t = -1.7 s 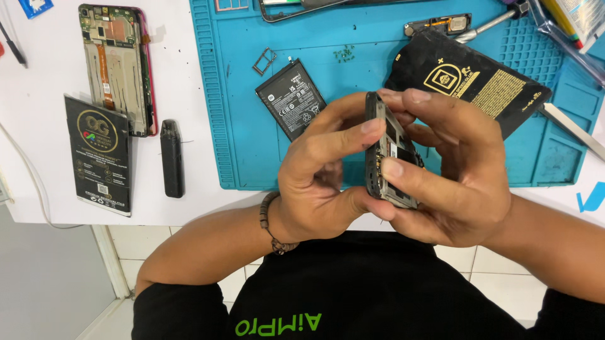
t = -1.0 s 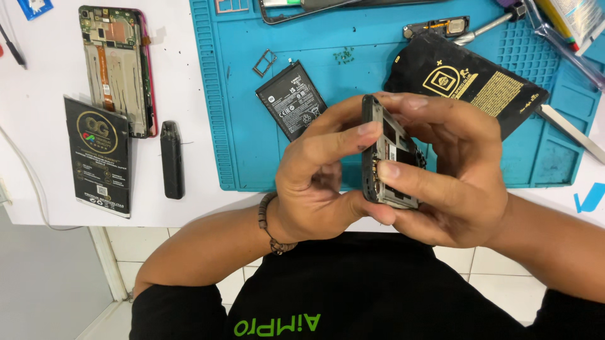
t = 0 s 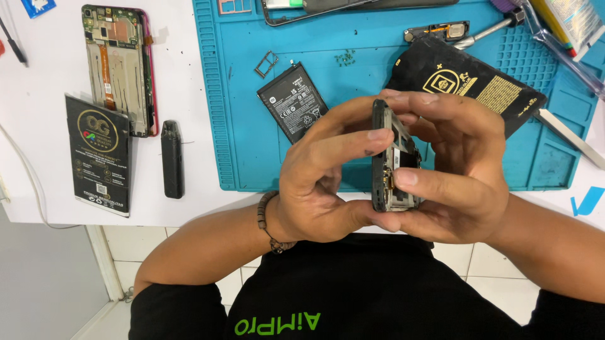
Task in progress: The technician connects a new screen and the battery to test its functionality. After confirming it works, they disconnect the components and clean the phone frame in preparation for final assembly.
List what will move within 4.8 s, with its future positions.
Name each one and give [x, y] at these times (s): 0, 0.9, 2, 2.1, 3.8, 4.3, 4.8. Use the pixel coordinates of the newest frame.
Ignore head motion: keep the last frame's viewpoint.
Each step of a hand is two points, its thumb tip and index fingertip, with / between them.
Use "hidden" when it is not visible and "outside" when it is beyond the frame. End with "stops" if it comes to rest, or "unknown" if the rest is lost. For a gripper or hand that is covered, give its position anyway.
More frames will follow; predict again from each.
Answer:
opened phone with exposed metal frame: [395, 158] [399, 169] [393, 169] [386, 168] [254, 201] [310, 209] [309, 221]
phone screen panel with orange flex cable: hidden hidden hidden hidden hidden [412, 146] [420, 125]
left hand: [375, 219]/[383, 143] [376, 232]/[396, 165] [372, 217]/[386, 139] [367, 209]/[385, 130] [217, 219]/[240, 134] [252, 211]/[316, 128] [298, 202]/[330, 149]
right hand: [385, 223]/[403, 183] [380, 225]/[402, 198] [406, 230]/[457, 135] [403, 214]/[448, 116] unknown

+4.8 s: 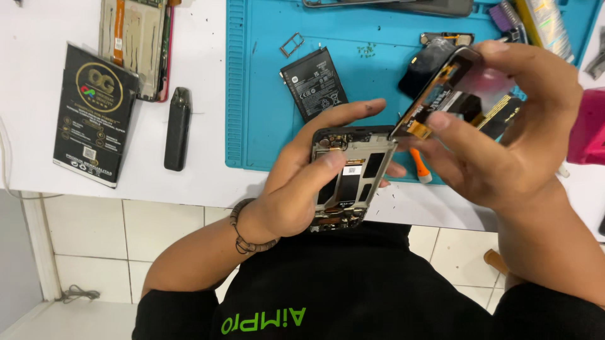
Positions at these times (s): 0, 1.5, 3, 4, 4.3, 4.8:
opened phone with exposed metal frame: [348, 178] [345, 215] [342, 213] [358, 162] [363, 163] [366, 162]
phone screen panel with orange flex cable: [454, 99] [430, 137] hidden hidden hidden hidden
left hand: [343, 156]/[372, 113] [358, 192]/[383, 191] [339, 174]/[373, 175] [335, 204]/[351, 94] [345, 212]/[354, 104] [356, 218]/[352, 108]
right hand: [415, 149]/[435, 124] [406, 165]/[447, 100] [474, 33]/[492, 27] [403, 223]/[397, 164] [362, 236]/[362, 181] [368, 226]/[368, 180]

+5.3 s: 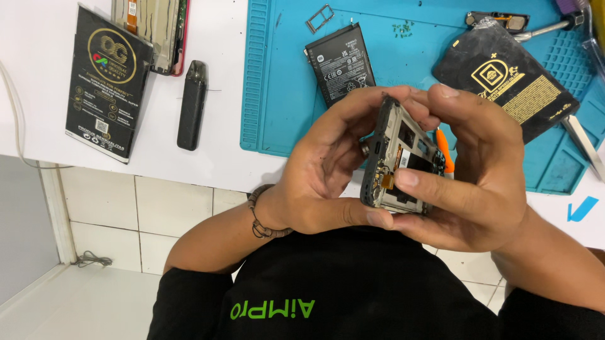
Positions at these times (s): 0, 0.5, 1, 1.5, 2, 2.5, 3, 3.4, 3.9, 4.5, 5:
opened phone with exposed metal frame: [401, 159] [401, 157] [397, 153] [393, 151] [390, 148] [390, 148] [389, 146] [387, 146] [386, 145] [384, 151] [386, 154]
left hand: [388, 220]/[401, 102] [391, 220]/[402, 101] [390, 216]/[389, 101] [392, 209]/[387, 98] [397, 201]/[384, 99] [398, 199]/[380, 104] [397, 195]/[377, 102] [392, 187]/[380, 96] [384, 193]/[380, 93] [371, 210]/[378, 96] [376, 224]/[378, 99]
right hand: [394, 224]/[404, 178] [399, 222]/[402, 177] [396, 212]/[402, 171] [398, 218]/[398, 164] [399, 229]/[396, 153] [401, 222]/[397, 151] [400, 221]/[395, 147] [391, 228]/[387, 144] [387, 205]/[386, 153] [377, 212]/[383, 170] [383, 219]/[396, 179]

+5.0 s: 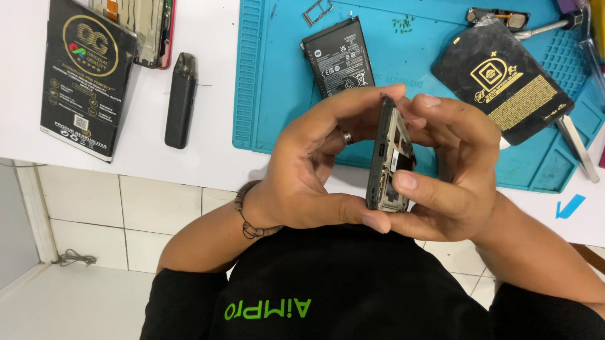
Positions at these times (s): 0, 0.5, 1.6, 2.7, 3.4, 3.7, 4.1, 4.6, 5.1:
opened phone with exposed metal frame: [390, 157] [396, 178] [396, 175] [384, 165] [400, 185] [398, 185] [402, 196] [396, 196] [388, 186]
left hand: [381, 230]/[384, 99] [392, 260]/[402, 118] [392, 253]/[401, 125] [376, 246]/[394, 107] [390, 247]/[423, 134] [391, 238]/[422, 134] [384, 229]/[424, 142] [376, 186]/[434, 147] [369, 163]/[424, 139]
right hand: [384, 222]/[400, 183] [384, 219]/[404, 211] [393, 228]/[405, 210] [390, 248]/[409, 184] [414, 203]/[404, 197] [419, 205]/[403, 196] [408, 199]/[407, 198] [411, 172]/[404, 186] [408, 170]/[399, 172]

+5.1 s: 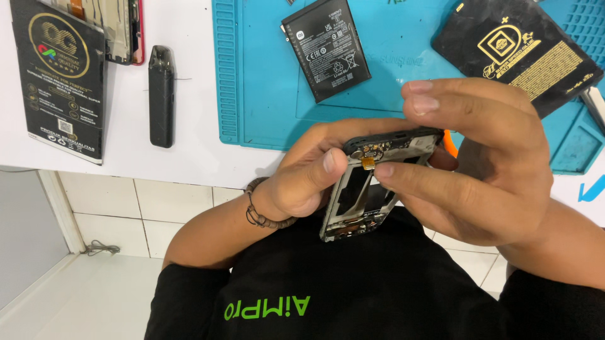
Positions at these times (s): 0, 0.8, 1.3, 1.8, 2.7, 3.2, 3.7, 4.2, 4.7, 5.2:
opened phone with exposed metal frame: [373, 184] [364, 182] [348, 156] [335, 150] [355, 168] [348, 170] [359, 201] [375, 203] [386, 204] [389, 203]
phone screen panel with orange flex cable: hidden hidden hidden hidden [505, 32] [482, 87] [485, 71] [470, 75] [485, 90] [499, 98]
left hand: [345, 162]/[416, 127] [338, 162]/[418, 140] [308, 119]/[395, 97] [292, 96]/[377, 105] [320, 121]/[404, 111] [326, 153]/[393, 105] [358, 197]/[402, 172] [383, 194]/[424, 179] [397, 191]/[447, 162] [392, 185]/[449, 159]
right hand: [395, 165]/[384, 168] [368, 171]/[408, 144] [495, 64]/[500, 26] unknown

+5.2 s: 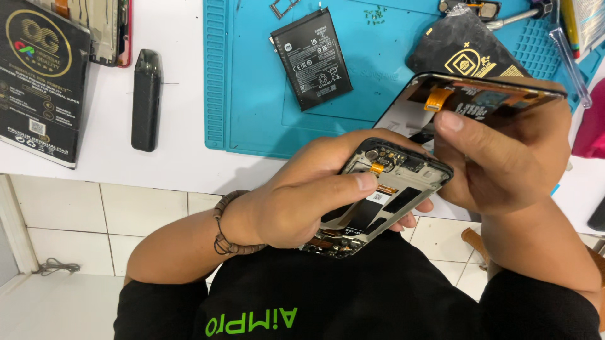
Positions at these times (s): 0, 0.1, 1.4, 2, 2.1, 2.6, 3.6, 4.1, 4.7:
phone screen panel with orange flex cable: [463, 109] [465, 111] [453, 140] [448, 143] [447, 142] stops
right hand: [447, 131]/[444, 120] [440, 134]/[444, 121] [429, 154]/[434, 151] [418, 161]/[429, 150] [411, 179]/[427, 152] [408, 177]/[427, 150] [407, 189]/[424, 151] [405, 182]/[424, 150] [410, 184]/[427, 148]

